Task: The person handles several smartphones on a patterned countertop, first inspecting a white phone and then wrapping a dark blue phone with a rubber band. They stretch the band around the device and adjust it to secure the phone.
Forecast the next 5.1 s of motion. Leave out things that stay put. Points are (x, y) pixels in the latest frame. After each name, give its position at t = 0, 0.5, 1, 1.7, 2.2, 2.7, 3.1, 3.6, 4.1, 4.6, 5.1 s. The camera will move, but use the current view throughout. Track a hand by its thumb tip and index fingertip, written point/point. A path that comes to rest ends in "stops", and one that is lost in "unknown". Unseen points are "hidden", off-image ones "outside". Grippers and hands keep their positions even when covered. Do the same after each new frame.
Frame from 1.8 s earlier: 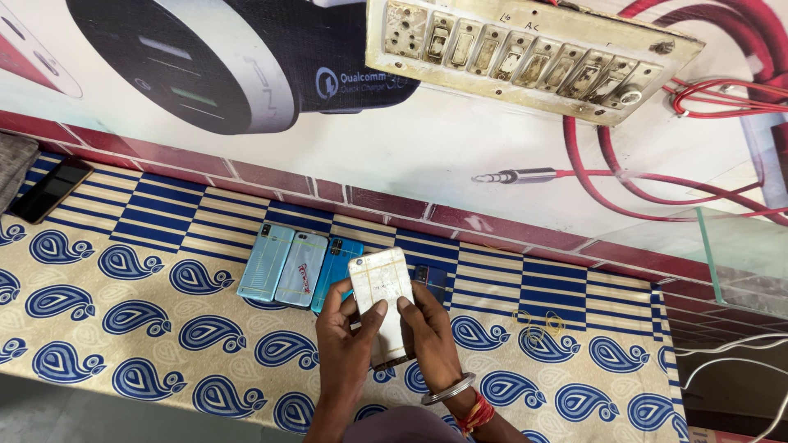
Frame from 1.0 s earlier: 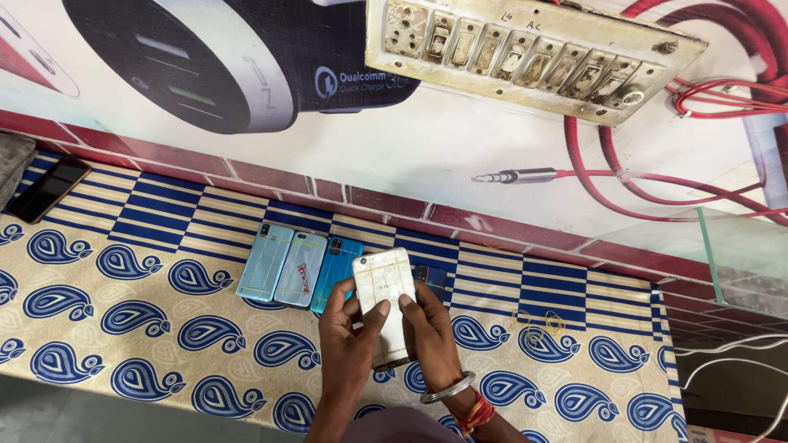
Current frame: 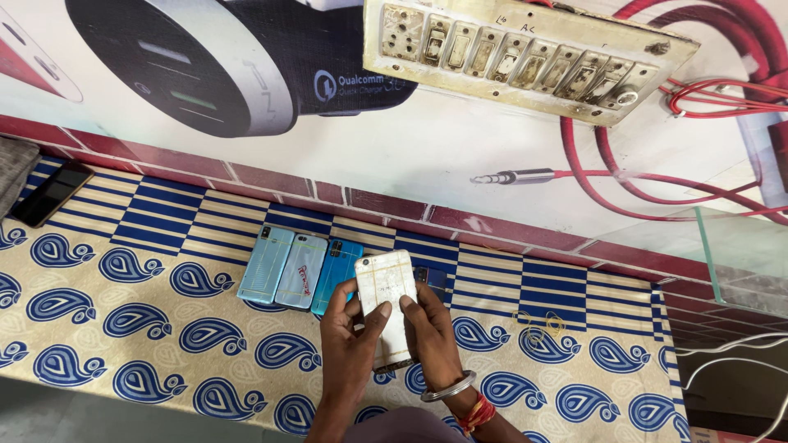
left hand: (388, 306)/(374, 280) (389, 305)/(375, 280) (390, 306)/(376, 282) (389, 306)/(375, 282) (390, 306)/(376, 282) (384, 302)/(370, 276) (378, 311)/(364, 271) (385, 314)/(362, 266) (383, 312)/(360, 266) (384, 312)/(361, 265) (361, 317)/(357, 271)
right hand: (407, 299)/(394, 290) (405, 299)/(393, 291) (406, 301)/(394, 290) (410, 302)/(397, 290) (408, 300)/(395, 290) (411, 306)/(394, 285) (402, 312)/(394, 282) (398, 315)/(394, 283) (400, 315)/(397, 278) (397, 309)/(391, 289) (395, 307)/(390, 283)

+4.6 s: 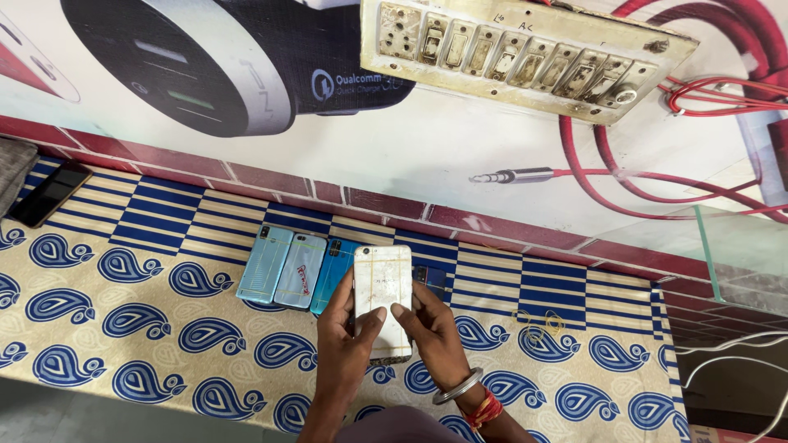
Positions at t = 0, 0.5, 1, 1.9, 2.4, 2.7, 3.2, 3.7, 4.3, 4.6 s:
white phone: (383, 303) (383, 307) (383, 313) (390, 309) (389, 314) (387, 319) (385, 328) (383, 329) (386, 318) (380, 315)
left hand: (384, 311)/(360, 264) (360, 317)/(356, 271) (360, 322)/(354, 277) (372, 305)/(369, 272) (380, 305)/(390, 315) (378, 304)/(382, 329) (373, 309)/(378, 336) (381, 327)/(363, 293) (379, 337)/(369, 321) (373, 331)/(365, 315)
right hand: (396, 308)/(390, 288) (394, 306)/(389, 282) (426, 298)/(415, 310) (383, 316)/(391, 289) (384, 314)/(391, 296) (381, 318)/(389, 304) (376, 331)/(388, 312) (393, 337)/(394, 315) stops

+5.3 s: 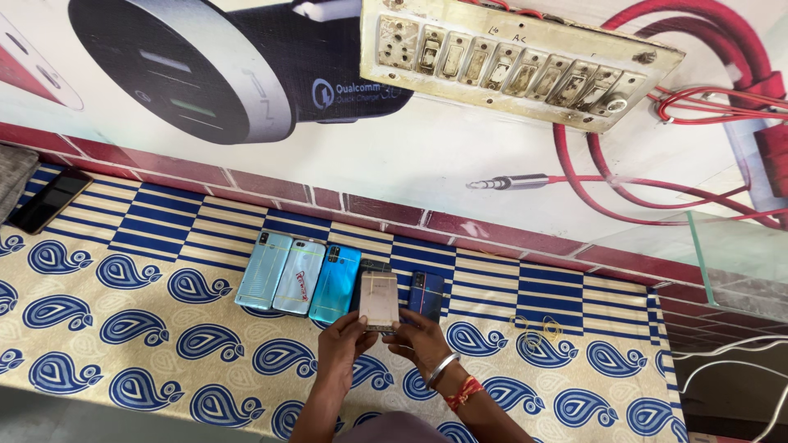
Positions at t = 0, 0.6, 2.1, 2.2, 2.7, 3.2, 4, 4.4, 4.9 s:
left hand: (365, 314)/(365, 309) (360, 303)/(362, 296) (352, 314)/(364, 316) (352, 311)/(363, 314) (359, 311)/(371, 316) (368, 318)/(382, 320) (374, 317)/(385, 338) (393, 317)/(395, 328) (403, 308)/(404, 311)
right hand: (395, 322)/(393, 311) (385, 312)/(389, 296) (362, 317)/(365, 299) (363, 317)/(369, 297) (359, 322)/(369, 295) (368, 319)/(364, 297) (391, 314)/(391, 337) (386, 313)/(378, 327) (391, 308)/(389, 332)

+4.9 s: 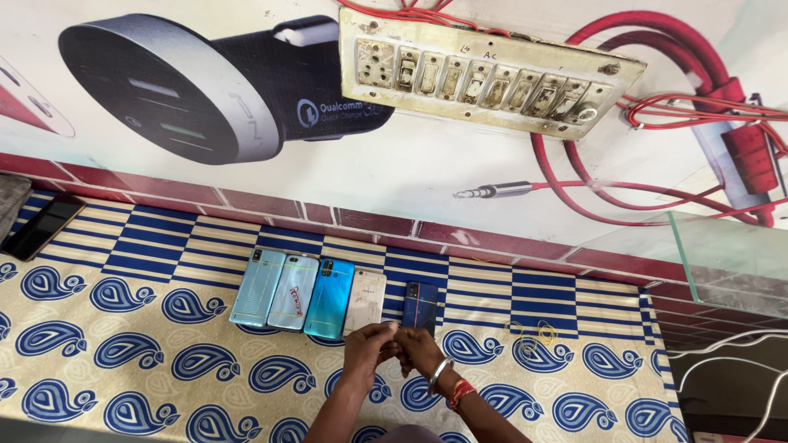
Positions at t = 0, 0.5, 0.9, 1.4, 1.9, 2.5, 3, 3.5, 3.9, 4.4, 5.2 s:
dark blue phone: (419, 314) (419, 314) (418, 318) (418, 320) (421, 334) (422, 340) (438, 351) (448, 341) (443, 340) (440, 340) (428, 338)
red rubber band: (416, 311) (416, 311) (416, 316) (415, 317) (417, 331) (418, 340) (434, 351) (444, 340) (437, 339) (433, 340) (420, 337)
left hand: (398, 319)/(400, 321) (394, 316)/(401, 322) (417, 335)/(409, 323) (427, 337)/(408, 316) (425, 342)/(421, 334) (408, 321)/(402, 305) (426, 305)/(423, 296) (423, 286)/(423, 288) (415, 283)/(414, 284) (413, 283)/(413, 283) (406, 283)/(404, 277)
right hand: (386, 319)/(385, 343) (386, 318)/(382, 329) (410, 316)/(423, 307) (419, 320)/(432, 306) (418, 325)/(425, 323) (422, 347)/(424, 332) (445, 348)/(443, 340) (452, 336)/(451, 329) (446, 333)/(445, 328) (444, 335)/(443, 330) (433, 334)/(431, 328)

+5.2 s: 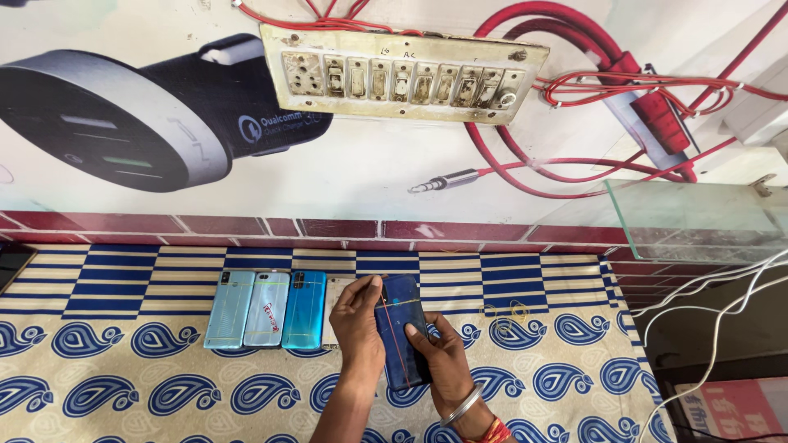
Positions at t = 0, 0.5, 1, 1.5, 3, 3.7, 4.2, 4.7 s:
dark blue phone: (403, 331) (404, 326) (418, 325) (421, 332) (441, 309) (439, 312) (442, 301) (432, 305)
red rubber band: (395, 331) (399, 328) (414, 324) (418, 330) (418, 322) (414, 318) (392, 314) (380, 314)
left hand: (376, 282)/(374, 277) (393, 303)/(392, 295) (385, 301)/(396, 297) (407, 307)/(409, 305) (413, 318)/(415, 326) (402, 315)/(406, 331) (386, 314)/(393, 297) (393, 321)/(389, 308)
right hand: (408, 327)/(406, 321) (409, 332)/(406, 314) (419, 318)/(412, 319) (418, 320)/(410, 331) (451, 298)/(436, 301) (446, 299)/(427, 309) (440, 301)/(436, 304) (438, 313)/(431, 301)

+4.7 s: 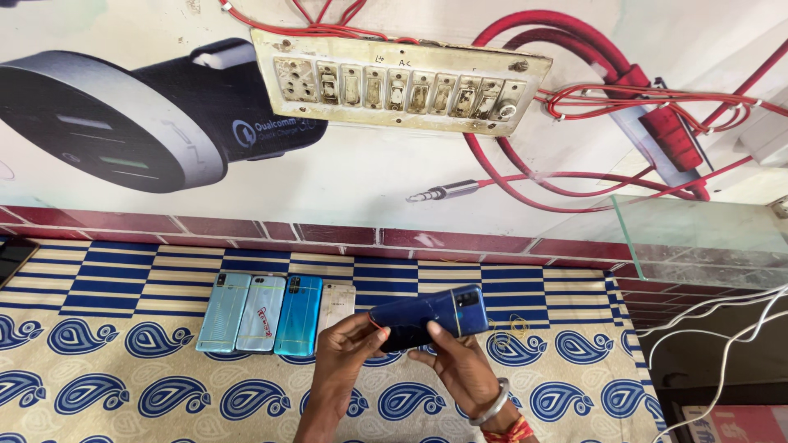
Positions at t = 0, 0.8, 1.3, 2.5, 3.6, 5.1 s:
dark blue phone: (428, 317) (407, 339) (402, 367) (395, 356) (416, 323) (394, 339)
red rubber band: (374, 324) (366, 313) (386, 319) (370, 315) (380, 293) (378, 323)
left hand: (387, 332)/(385, 318) (370, 325)/(371, 315) (395, 327)/(386, 329) (377, 338)/(340, 353) (333, 303)/(335, 266) (400, 332)/(388, 331)
right hand: (434, 325)/(428, 312) (442, 338)/(410, 333) (401, 380)/(380, 361) (386, 362)/(373, 343) (411, 323)/(401, 304) (397, 358)/(389, 336)

